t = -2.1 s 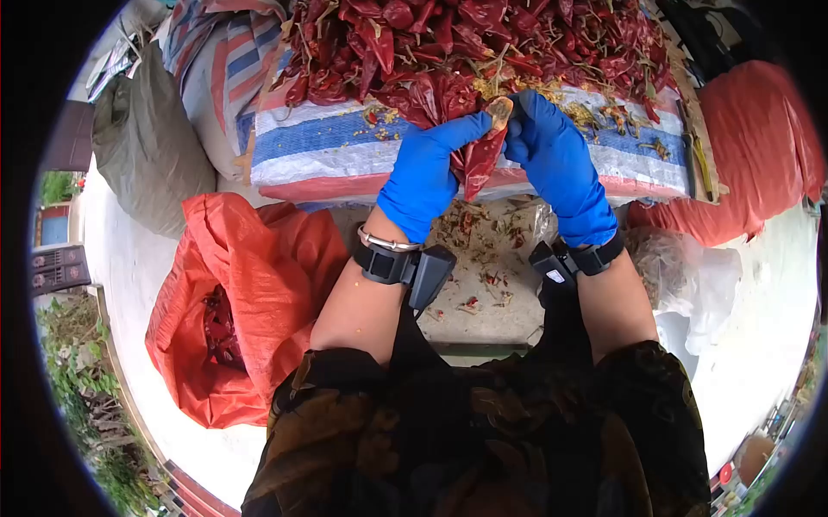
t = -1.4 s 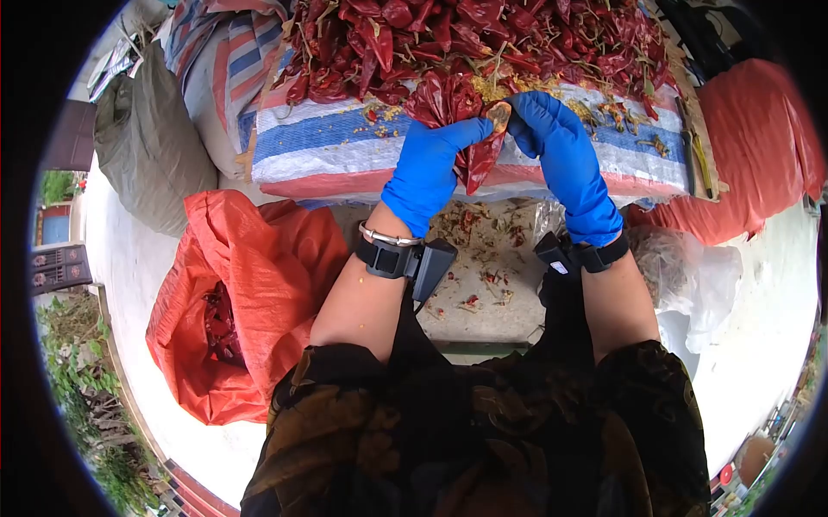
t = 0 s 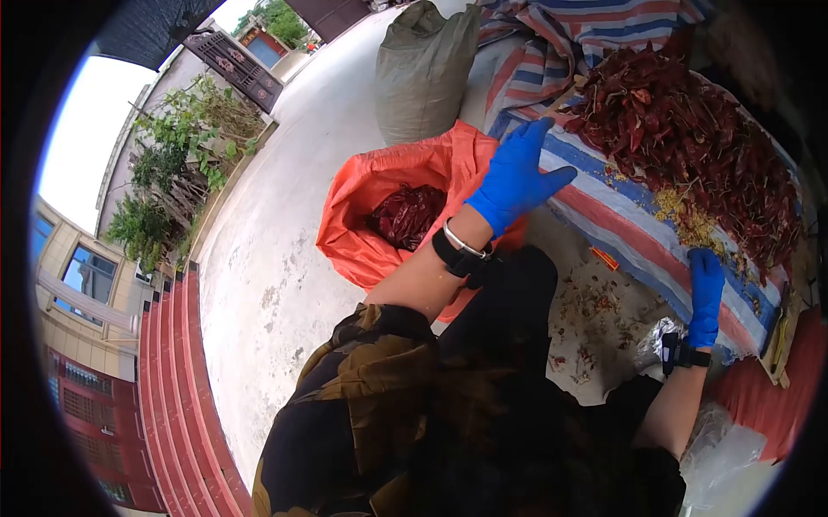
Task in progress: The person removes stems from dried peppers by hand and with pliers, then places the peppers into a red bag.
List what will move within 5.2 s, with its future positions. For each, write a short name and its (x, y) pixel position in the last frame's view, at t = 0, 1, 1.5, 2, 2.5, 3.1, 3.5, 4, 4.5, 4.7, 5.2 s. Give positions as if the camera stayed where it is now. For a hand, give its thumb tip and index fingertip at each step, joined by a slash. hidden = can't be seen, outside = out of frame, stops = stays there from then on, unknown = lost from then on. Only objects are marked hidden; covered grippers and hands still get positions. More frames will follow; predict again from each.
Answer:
bunch of dried red peppers: hidden hidden hidden hidden hidden hidden (666, 151) (678, 175) (687, 200) (679, 214) (686, 216)
left hand: (571, 175)/(547, 120) (695, 193)/(679, 195) (680, 180)/(665, 144) (689, 182)/(692, 167) (683, 185)/(675, 151) (670, 192)/(668, 165) (661, 169)/(656, 162) (663, 186)/(660, 178) (682, 220)/(681, 201) (685, 220)/(687, 195) (680, 219)/(684, 206)
right hand: (695, 256)/(695, 254) (703, 268)/(703, 265) (706, 266)/(709, 264) (701, 255)/(704, 253) (697, 255)/(701, 253) (685, 242)/(688, 241) (684, 225)/(687, 221) (697, 198)/(693, 191) (707, 202)/(703, 197) (690, 206)/(691, 202) (698, 208)/(693, 216)

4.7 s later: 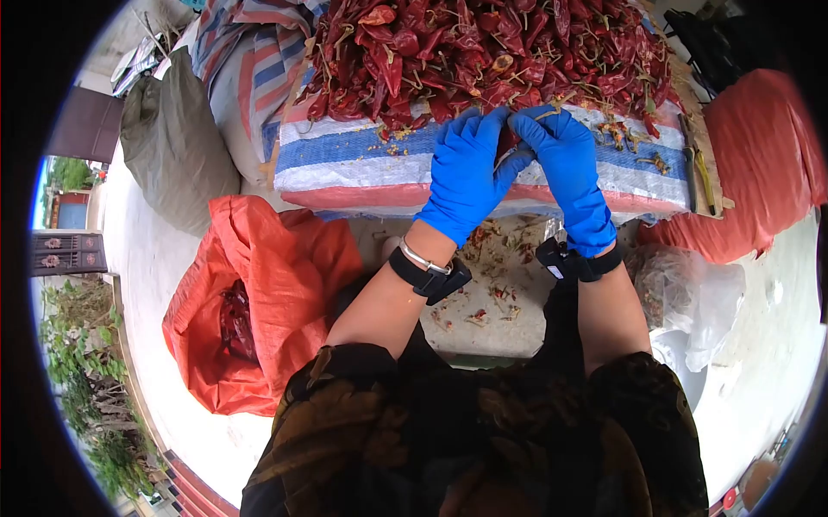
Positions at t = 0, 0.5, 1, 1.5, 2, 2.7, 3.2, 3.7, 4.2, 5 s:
bunch of dried red peppers: (506, 138) (517, 137) (477, 125) (442, 117) (445, 117) (462, 121) (455, 116) (473, 120) (488, 130) (443, 114)
left hand: (519, 145)/(506, 111) (512, 150)/(508, 130) (498, 143)/(485, 135) (473, 117)/(434, 101) (468, 119)/(438, 103) (483, 122)/(460, 102) (480, 118)/(451, 98) (497, 127)/(470, 99) (499, 130)/(500, 117) (477, 110)/(459, 107)
right hand: (518, 122)/(516, 114) (532, 118)/(529, 131) (604, 105)/(587, 106) (532, 116)/(535, 83) (516, 115)/(507, 89) (564, 95)/(575, 85) (540, 104)/(531, 92) (519, 110)/(513, 93) (528, 110)/(520, 114) (537, 121)/(542, 99)

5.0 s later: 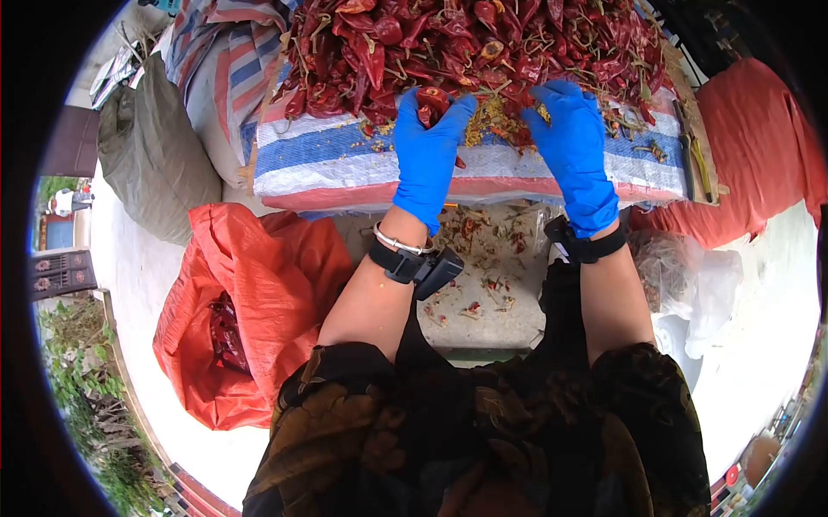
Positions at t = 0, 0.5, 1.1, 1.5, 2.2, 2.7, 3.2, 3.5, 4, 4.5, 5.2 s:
bunch of dried red peppers: (432, 106) (460, 109) (479, 123) (489, 132) (479, 122) (448, 105) (445, 101) (472, 110) (423, 95) (427, 98) (477, 117)
left hand: (470, 101)/(450, 97) (492, 110)/(479, 95) (501, 128)/(489, 109) (510, 138)/(504, 122) (504, 129)/(500, 115) (474, 110)/(459, 89) (469, 105)/(456, 85) (494, 114)/(476, 91) (452, 94)/(428, 79) (457, 103)/(431, 89) (500, 131)/(481, 99)
right hand: (531, 111)/(537, 87) (527, 104)/(519, 97) (508, 115)/(507, 104) (532, 112)/(514, 111) (604, 94)/(598, 86) (532, 106)/(540, 83) (536, 89)/(534, 71) (506, 114)/(491, 86) (546, 91)/(536, 55) (547, 88)/(558, 83) (517, 102)/(515, 95)

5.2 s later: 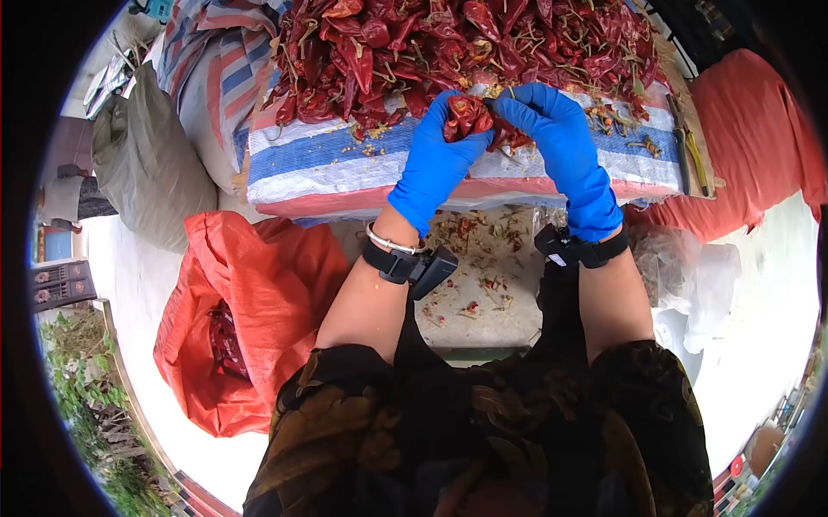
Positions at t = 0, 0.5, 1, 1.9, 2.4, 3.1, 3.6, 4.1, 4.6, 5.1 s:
bunch of dried red peppers: (467, 118) (471, 126) (432, 108) (412, 104) (421, 105) (454, 115) (446, 123) (442, 119) (440, 122) (379, 123)
left hand: (490, 132)/(471, 100) (493, 141)/(476, 111) (465, 111)/(453, 91) (449, 114)/(436, 97) (463, 111)/(437, 90) (488, 127)/(455, 96) (487, 126)/(454, 103) (486, 124)/(459, 109) (484, 124)/(458, 110) (416, 120)/(394, 101)
right hand: (506, 102)/(505, 94) (510, 101)/(503, 104) (568, 76)/(569, 72) (543, 68)/(528, 59) (497, 99)/(480, 99) (493, 107)/(501, 106) (510, 95)/(496, 109) (505, 101)/(498, 102) (543, 84)/(527, 91) (527, 99)/(548, 62)

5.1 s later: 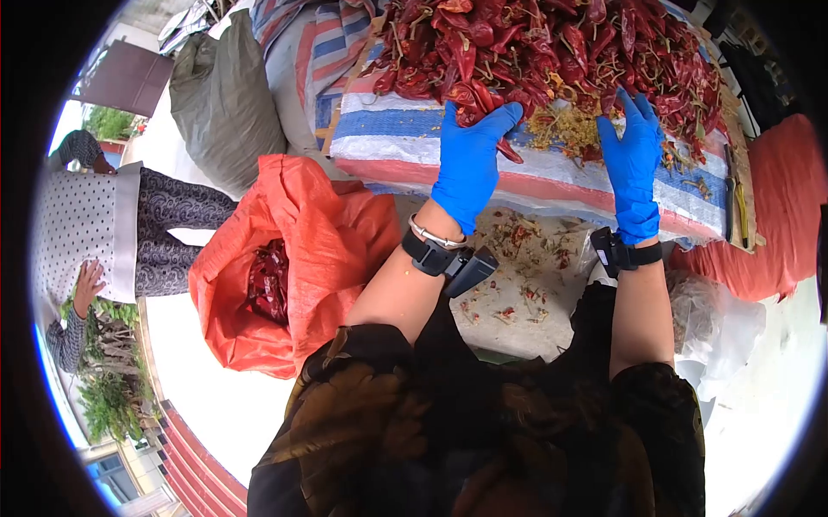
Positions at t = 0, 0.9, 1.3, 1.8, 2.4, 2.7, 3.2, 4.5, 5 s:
bunch of dried red peppers: hidden hidden hidden hidden (541, 102) (577, 109) hidden (572, 133) (515, 103)
left hand: (513, 110)/(496, 92) (354, 157)/(305, 124) (492, 83)/(447, 49) (495, 101)/(484, 82) (533, 117)/(539, 92) (558, 145)/(578, 124) (553, 145)/(568, 116) (568, 136)/(565, 119) (542, 103)/(526, 89)
right hand: (603, 120)/(625, 91) (609, 141)/(614, 125) (598, 136)/(600, 126) (590, 142)/(591, 131) (580, 113)/(583, 102) (598, 109)/(588, 108) (636, 106)/(638, 94) (585, 114)/(575, 115) (612, 119)/(600, 118)

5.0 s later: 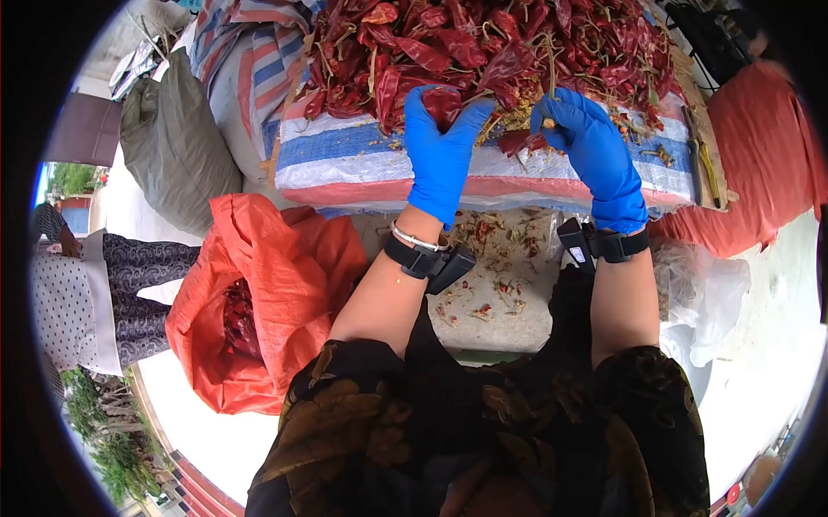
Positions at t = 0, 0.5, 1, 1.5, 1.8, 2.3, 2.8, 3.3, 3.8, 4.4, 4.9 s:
bunch of dried red peppers: (442, 106) (470, 122) (489, 130) (500, 139) (506, 147) (506, 134) (451, 110) (436, 108) (454, 110) (417, 110) (418, 106)
long pepper stem: (551, 75) (545, 87) (550, 129) (534, 149) (583, 128) (580, 137) (655, 123) (645, 125) stops
single dried red pepper: (516, 141) (516, 141) (516, 141) (516, 141) (516, 141) (516, 141) (516, 141) (516, 141) (516, 108) hidden hidden
left hand: (472, 101)/(452, 89) (494, 123)/(473, 105) (505, 139)/(494, 114) (521, 149)/(513, 134) (525, 154)/(515, 129) (525, 144)/(517, 121) (475, 106)/(465, 91) (470, 104)/(459, 102) (491, 112)/(474, 100) (445, 104)/(445, 98) (464, 104)/(445, 98)
right hand: (552, 104)/(538, 105) (582, 94)/(539, 137) (525, 106)/(510, 102) (526, 119)/(518, 112) (527, 124)/(515, 113) (548, 107)/(529, 106) (671, 114)/(670, 99) (543, 138)/(530, 103) (526, 116)/(526, 103) (520, 116)/(528, 79) (565, 95)/(553, 71)

